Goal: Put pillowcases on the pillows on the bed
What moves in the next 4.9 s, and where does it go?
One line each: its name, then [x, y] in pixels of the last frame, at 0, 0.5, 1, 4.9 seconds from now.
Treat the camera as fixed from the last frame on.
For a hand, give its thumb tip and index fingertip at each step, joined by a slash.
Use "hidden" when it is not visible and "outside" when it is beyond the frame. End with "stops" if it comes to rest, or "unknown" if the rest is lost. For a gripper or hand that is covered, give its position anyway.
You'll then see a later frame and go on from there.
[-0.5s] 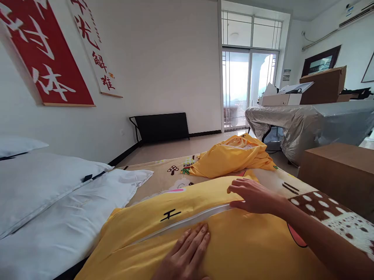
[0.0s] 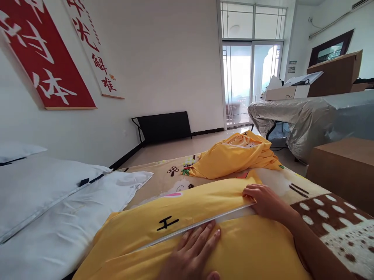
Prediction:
pillow in yellow rabbit-print pillowcase: [196, 226] [191, 223] [190, 230] [192, 228]
left hand: [215, 274]/[222, 233] [262, 230]/[253, 214] [257, 222]/[251, 230] unknown
right hand: [255, 200]/[249, 203] [262, 197]/[254, 195] [250, 190]/[243, 188] [253, 186]/[246, 181]

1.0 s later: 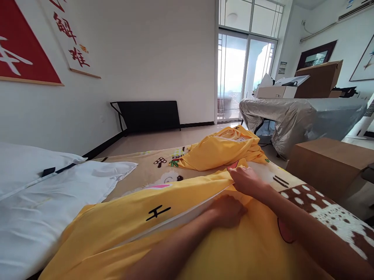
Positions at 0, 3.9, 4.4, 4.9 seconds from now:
right hand: [240, 181]/[233, 179] [243, 178]/[236, 173] [243, 179]/[235, 173] [246, 177]/[237, 171]

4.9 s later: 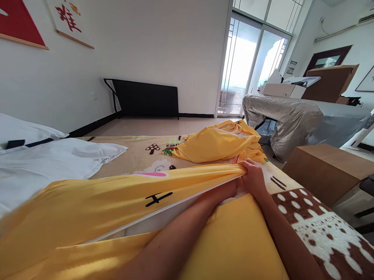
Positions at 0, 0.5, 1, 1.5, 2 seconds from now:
pillow in yellow rabbit-print pillowcase: [169, 214] [168, 215] [165, 215] [164, 218] [163, 221]

